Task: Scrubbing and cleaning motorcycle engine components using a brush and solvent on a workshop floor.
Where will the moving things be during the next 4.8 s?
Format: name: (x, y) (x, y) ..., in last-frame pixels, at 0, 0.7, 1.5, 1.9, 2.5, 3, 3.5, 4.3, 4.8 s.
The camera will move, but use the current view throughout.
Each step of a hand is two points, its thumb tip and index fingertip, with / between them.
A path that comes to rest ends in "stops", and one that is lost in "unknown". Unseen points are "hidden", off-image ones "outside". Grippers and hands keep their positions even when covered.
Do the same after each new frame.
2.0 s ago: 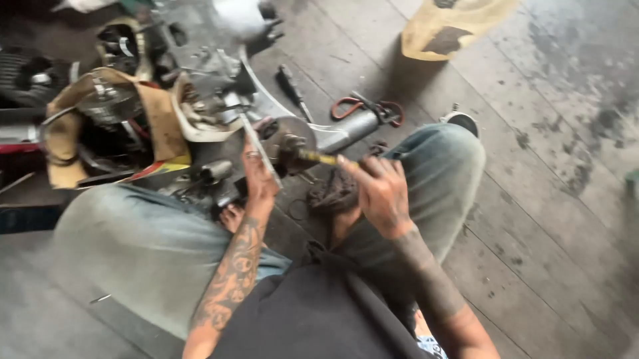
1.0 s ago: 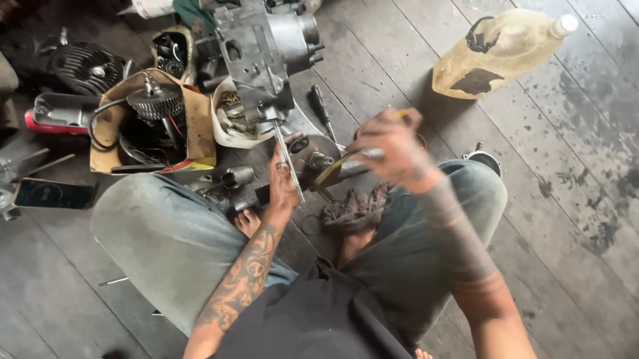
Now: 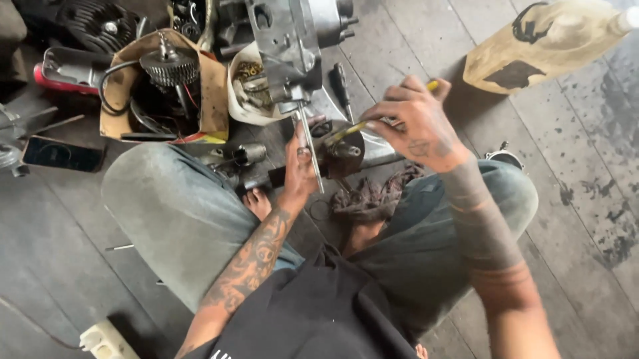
yellow-handled brush: (361, 126) (358, 128) (373, 149) (382, 166) (370, 135) (340, 129) (341, 120) (362, 122) (368, 178)
right hand: (364, 125)/(368, 123) (356, 128)/(365, 129) (373, 154)/(389, 165) (389, 175)/(392, 173) (375, 131)/(377, 121) (340, 131)/(348, 124) (335, 120)/(344, 118) (364, 121)/(368, 119) (383, 199)/(377, 178)

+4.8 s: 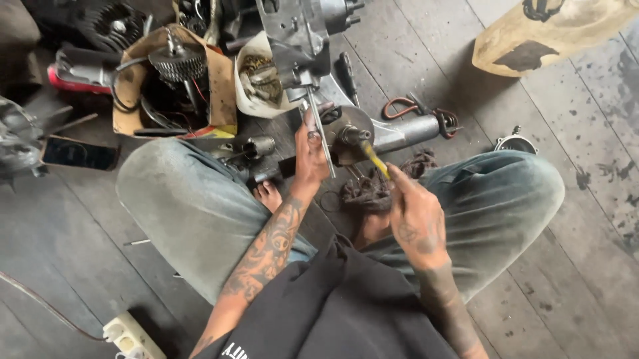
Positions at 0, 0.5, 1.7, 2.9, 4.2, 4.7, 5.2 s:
yellow-handled brush: (379, 165) (376, 164) (382, 141) (395, 139) (387, 138) (376, 139) (381, 132)
engine crankcase with crankshaft: (307, 58) (309, 54) (281, 43) (305, 48) (306, 44) (305, 44) (306, 50)
left hand: (315, 137)/(337, 101) (310, 134)/(338, 101) (315, 118)/(320, 105) (312, 128)/(335, 105) (311, 125)/(335, 99) stops
right hand: (395, 185)/(388, 164) (391, 178)/(381, 159) (394, 148)/(390, 139) (411, 156)/(405, 146) (427, 156)/(394, 137) (408, 186)/(385, 143) (422, 164)/(391, 127)

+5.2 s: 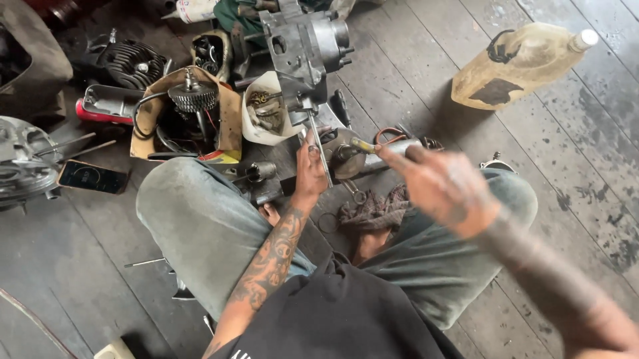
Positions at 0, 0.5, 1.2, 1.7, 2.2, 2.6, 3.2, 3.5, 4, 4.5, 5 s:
yellow-handled brush: (374, 150) (417, 150) (402, 129) (442, 109) (382, 155) (371, 155) (389, 159) (374, 154) (390, 156) (398, 163) (405, 129)
right hand: (414, 176)/(383, 145) (455, 157)/(437, 144) (400, 131)/(405, 137) (440, 111)/(442, 109) (400, 177)/(377, 151) (395, 178)/(368, 159) (402, 170)/(371, 152) (393, 178)/(372, 159) (409, 168)/(377, 157) (411, 170)/(383, 164) (399, 131)/(388, 137)

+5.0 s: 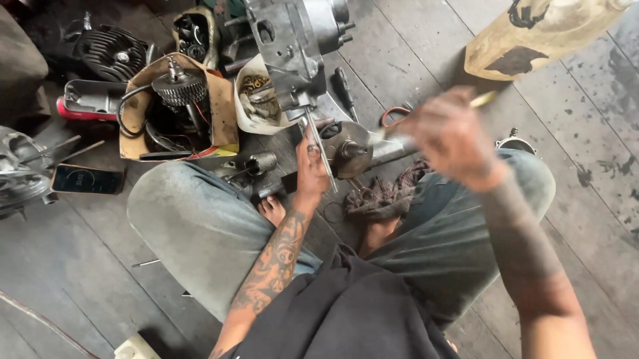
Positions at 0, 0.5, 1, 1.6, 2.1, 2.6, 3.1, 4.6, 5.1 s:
yellow-handled brush: (414, 123) (404, 129) (363, 181) (347, 171) (340, 166) (339, 159) (353, 178) (381, 173) (408, 158)
left hand: (312, 148)/(334, 120) (308, 146)/(333, 117) (306, 147)/(335, 118) (310, 143)/(333, 118) (312, 140)/(335, 116) (326, 141)/(334, 115) (324, 137)/(334, 112) (310, 144)/(333, 112) (306, 144)/(332, 113)
right hand: (407, 125)/(395, 131) (388, 136)/(390, 139) (373, 196)/(364, 185) (351, 180)/(340, 168) (351, 178)/(335, 167) (345, 173)/(334, 158) (353, 186)/(348, 181) (375, 174)/(366, 170) (402, 157)/(395, 152)

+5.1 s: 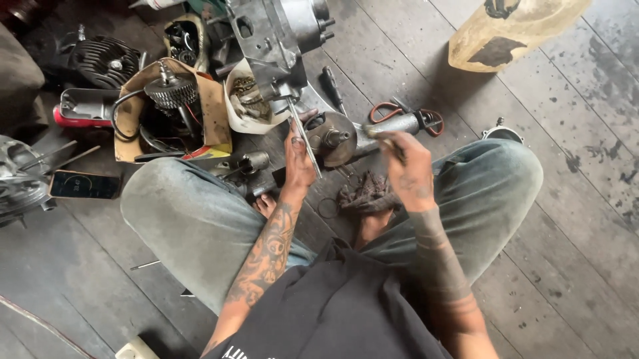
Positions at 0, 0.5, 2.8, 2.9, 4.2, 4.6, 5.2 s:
yellow-handled brush: (387, 142) (366, 200) (361, 226) (361, 226) (433, 190) (404, 151) (356, 84)
dirty rag: (367, 192) (367, 192) (367, 192) (367, 192) (377, 196) (373, 170) (373, 170)
left hand: (292, 138)/(316, 108) (291, 144)/(313, 112) (301, 152)/(314, 122) (303, 155)/(316, 125) (299, 135)/(303, 112) (304, 136)/(303, 113) (292, 125)/(297, 109)
right hand: (386, 144)/(378, 140) (371, 184)/(380, 177) (552, 227)/(555, 220) (464, 220)/(479, 212) (456, 213)/(445, 195) (531, 113)/(534, 131) (381, 78)/(382, 77)

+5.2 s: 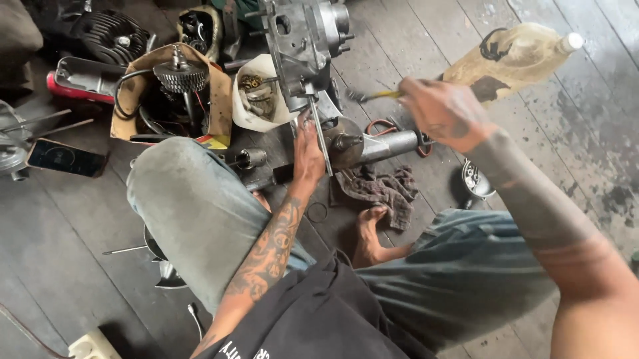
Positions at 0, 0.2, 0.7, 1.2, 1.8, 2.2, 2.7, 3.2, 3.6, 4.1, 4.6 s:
yellow-handled brush: (389, 95) (358, 101) (344, 85) (366, 88) (350, 94) (344, 104) (346, 107) (331, 115) (333, 111) (329, 114) (341, 108)
engine crankcase with crankshaft: (308, 68) (301, 74) (301, 80) (304, 80) (305, 84) (304, 79) (304, 80) (307, 82) (309, 81) (309, 85) (305, 81)
left hand: (308, 125)/(313, 110) (297, 130)/(317, 124) (301, 141)/(314, 135) (300, 136)/(314, 122) (301, 136)/(319, 131) (301, 136)/(312, 126) (302, 137)/(323, 132) (282, 145)/(306, 125) (284, 146)/(305, 126) (284, 148)/(305, 128) (282, 143)/(307, 123)
right hand: (406, 96)/(406, 94) (378, 99)/(375, 94) (363, 86)/(364, 82) (377, 88)/(380, 86) (369, 83)/(369, 77) (358, 94)/(362, 94) (356, 101)/(359, 100) (342, 111)/(346, 109) (347, 111)/(347, 104) (342, 116)/(346, 111) (354, 107)/(354, 102)

